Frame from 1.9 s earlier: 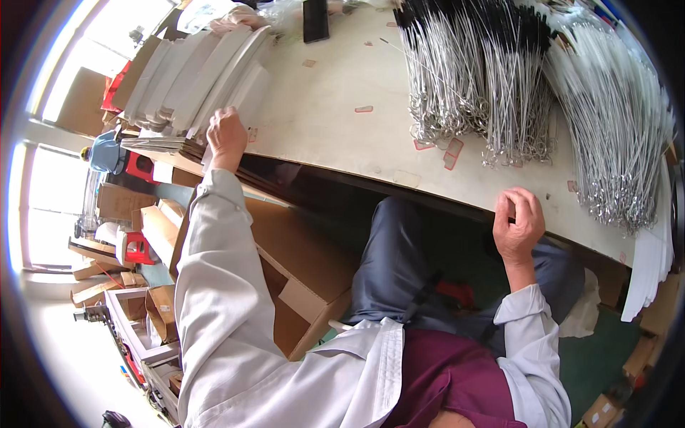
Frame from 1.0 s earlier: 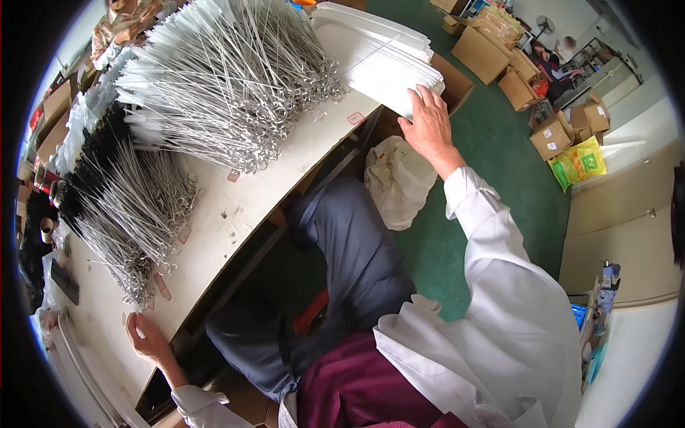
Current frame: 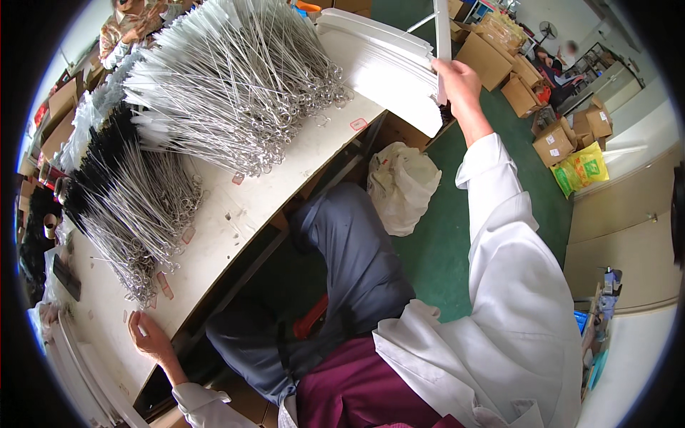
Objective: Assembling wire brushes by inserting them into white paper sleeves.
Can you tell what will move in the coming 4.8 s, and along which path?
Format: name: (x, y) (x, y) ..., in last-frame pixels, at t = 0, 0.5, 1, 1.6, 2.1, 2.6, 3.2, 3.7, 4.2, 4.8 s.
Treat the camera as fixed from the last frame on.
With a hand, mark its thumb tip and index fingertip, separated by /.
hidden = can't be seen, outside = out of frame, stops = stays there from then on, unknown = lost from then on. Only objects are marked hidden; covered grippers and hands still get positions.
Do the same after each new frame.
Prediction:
long white paper sleeve: (442, 37) (296, 64) (194, 332) (194, 326) (195, 333) (197, 334) (196, 321) (188, 307) (182, 283) (192, 283)
left hand: (140, 315)/(135, 312) (145, 326)/(136, 320) (249, 308)/(218, 270) (229, 300)/(203, 274) (237, 302)/(211, 274) (240, 309)/(216, 279) (232, 308)/(203, 281) (210, 313)/(180, 289) (201, 285)/(178, 270) (208, 303)/(175, 285)
right hand: (432, 60)/(439, 63) (344, 130)/(352, 79) (266, 288)/(231, 270) (251, 281)/(240, 248) (242, 273)/(249, 270) (251, 281)/(252, 264) (251, 280)/(227, 257) (246, 267)/(217, 245) (231, 245)/(208, 229) (231, 276)/(204, 247)

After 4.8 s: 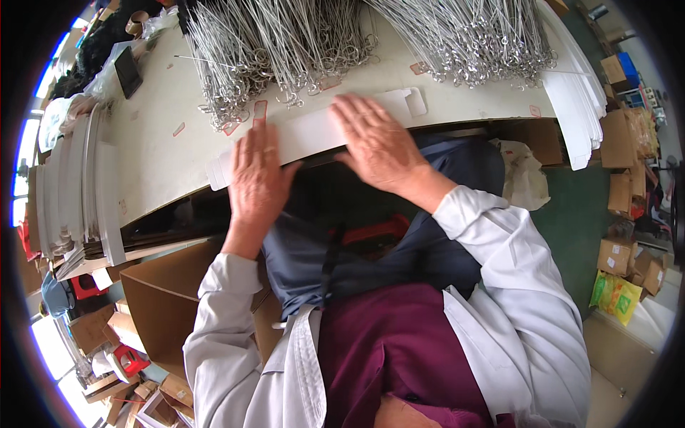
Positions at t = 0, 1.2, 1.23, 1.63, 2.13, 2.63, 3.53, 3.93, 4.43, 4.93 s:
long white paper sleeve: (312, 131) (306, 186) (304, 192) (306, 201) (322, 222) (327, 230) (335, 231) stops
left hand: (292, 162)/(271, 124) (321, 211)/(311, 176) (326, 212)/(315, 176) (331, 212)/(313, 176) (341, 231)/(329, 182) (353, 230)/(337, 190) (358, 229)/(329, 199) (360, 230)/(335, 204) (357, 233)/(340, 220) (355, 233)/(337, 215)
right hand: (341, 152)/(338, 106) (393, 148)/(379, 128) (385, 157)/(369, 137) (371, 180)/(378, 149) (362, 192)/(358, 190) (350, 214)/(350, 211) (345, 219)/(342, 212) (344, 215)/(348, 215) (348, 209)/(354, 218) (346, 232)/(343, 209)

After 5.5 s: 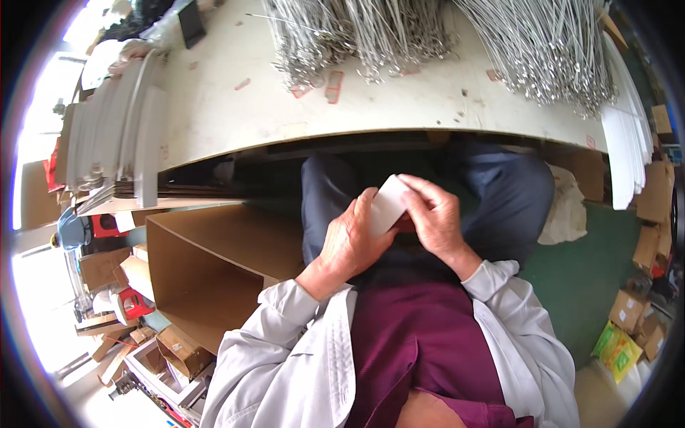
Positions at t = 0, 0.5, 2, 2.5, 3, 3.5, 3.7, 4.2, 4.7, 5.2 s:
long white paper sleeve: (377, 216) (209, 143) hidden (219, 107) stops
bunch of black-bristled wire brushes: hidden hidden outside outside (465, 46) (499, 79) (520, 86) (587, 106) (591, 135) (596, 133)
left hand: (389, 225)/(373, 190) (228, 106)/(202, 108) (192, 3)/outside (77, 87)/(124, 71) (304, 104)/(334, 127) (380, 137)/(391, 165) (403, 144)/(411, 171) (476, 163)/(480, 172) (530, 43)/(528, 30) (549, 47)/(554, 40)
right hand: (403, 192)/(400, 178) (441, 102)/(442, 98) (356, 41)/(353, 11) (338, 43)/(338, 8) (462, 34)/(416, 29) (500, 64)/(458, 60) (516, 74)/(478, 65) (589, 115)/(554, 98) (590, 142)/(565, 133) (593, 142)/(572, 135)

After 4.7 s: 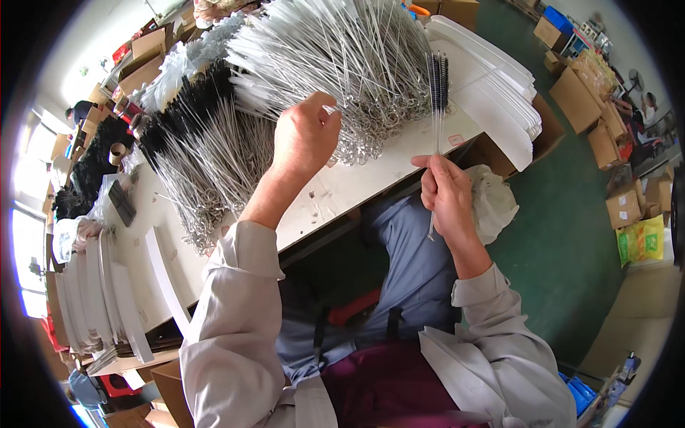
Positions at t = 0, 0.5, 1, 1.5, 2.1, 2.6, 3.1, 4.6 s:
bunch of black-bristled wire brushes: (438, 144) (446, 136) (446, 131) (441, 125) (380, 62) (381, 62) (279, 127) (291, 251)
bunch of white-bristled wire brushes: hidden hidden hidden (362, 63) outside (164, 11) (264, 188) (290, 256)
left hand: (338, 116)/(333, 103) (354, 105)/(358, 94) (387, 107)/(381, 95) (396, 100)/(386, 99) outside unknown
right hand: (438, 153)/(414, 162) (445, 147)/(424, 157) (443, 141)/(422, 148) (437, 136)/(418, 144) (378, 49)/(361, 59) (377, 50)/(360, 62) (280, 122)/(265, 152) (312, 265)/(311, 278)

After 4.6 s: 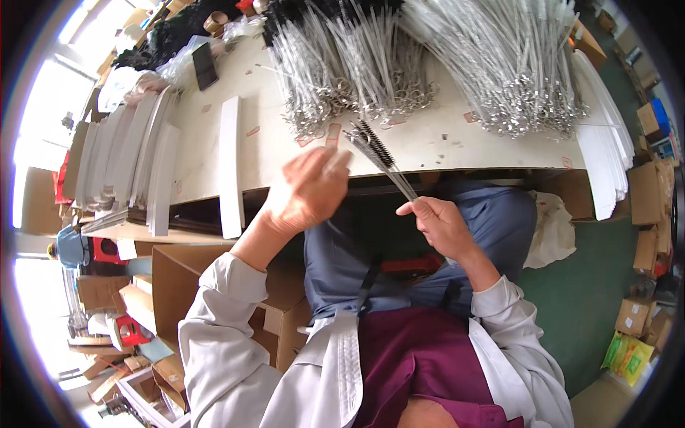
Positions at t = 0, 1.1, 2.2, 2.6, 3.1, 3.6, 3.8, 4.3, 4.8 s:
long white paper sleeve: (229, 167) (233, 160) (256, 189) (293, 192) (318, 215) (328, 249) (329, 252) (333, 256) (341, 258)
bunch of black-bristled wire brushes: (398, 180) (358, 233) (352, 212) (364, 214) (379, 217) (395, 220) (396, 221) (393, 222) hidden
bunch of white-bristled wire brushes: (394, 184) (359, 240) (365, 219) (376, 218) (386, 223) (396, 227) (398, 229) (396, 230) hidden
left hand: (335, 172)/(344, 153) (249, 154)/(254, 142) (268, 174)/(284, 174) (308, 180)/(330, 179) (365, 260)/(360, 237) (347, 250)/(352, 213) (350, 254)/(353, 215) (354, 258)/(355, 218) (365, 258)/(363, 225)
right hand: (416, 203)/(402, 216) (386, 251)/(388, 263) (392, 235)/(401, 228) (373, 202)/(380, 208) (385, 201)/(389, 214) (399, 215)/(400, 212) (407, 211)/(406, 207) (402, 219)/(410, 217) (395, 224)/(402, 220)

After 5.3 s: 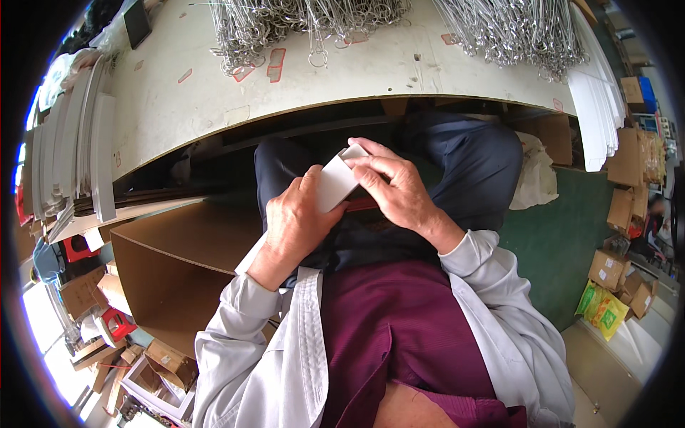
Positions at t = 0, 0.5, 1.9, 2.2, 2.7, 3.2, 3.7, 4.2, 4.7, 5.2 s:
long white paper sleeve: (308, 205) (332, 204) (338, 200) (341, 201) (336, 202) (325, 199) (242, 207) (92, 149) (105, 148) (105, 148)
left hand: (340, 203)/(319, 165) (357, 211)/(334, 165) (357, 202)/(334, 174) (358, 206)/(336, 181) (357, 204)/(331, 179) (346, 200)/(327, 177) (264, 217)/(253, 200) (108, 157)/(102, 160) (138, 130)/(131, 124) (192, 93)/(188, 87)
right hand: (357, 168)/(352, 161) (363, 186)/(349, 183) (345, 181)/(351, 181) (352, 176)/(357, 184) (347, 190)/(347, 182) (338, 197)/(334, 174) (342, 131)/(339, 117) (365, 72)/(365, 68) (355, 77)/(356, 76) (574, 135)/(592, 130)

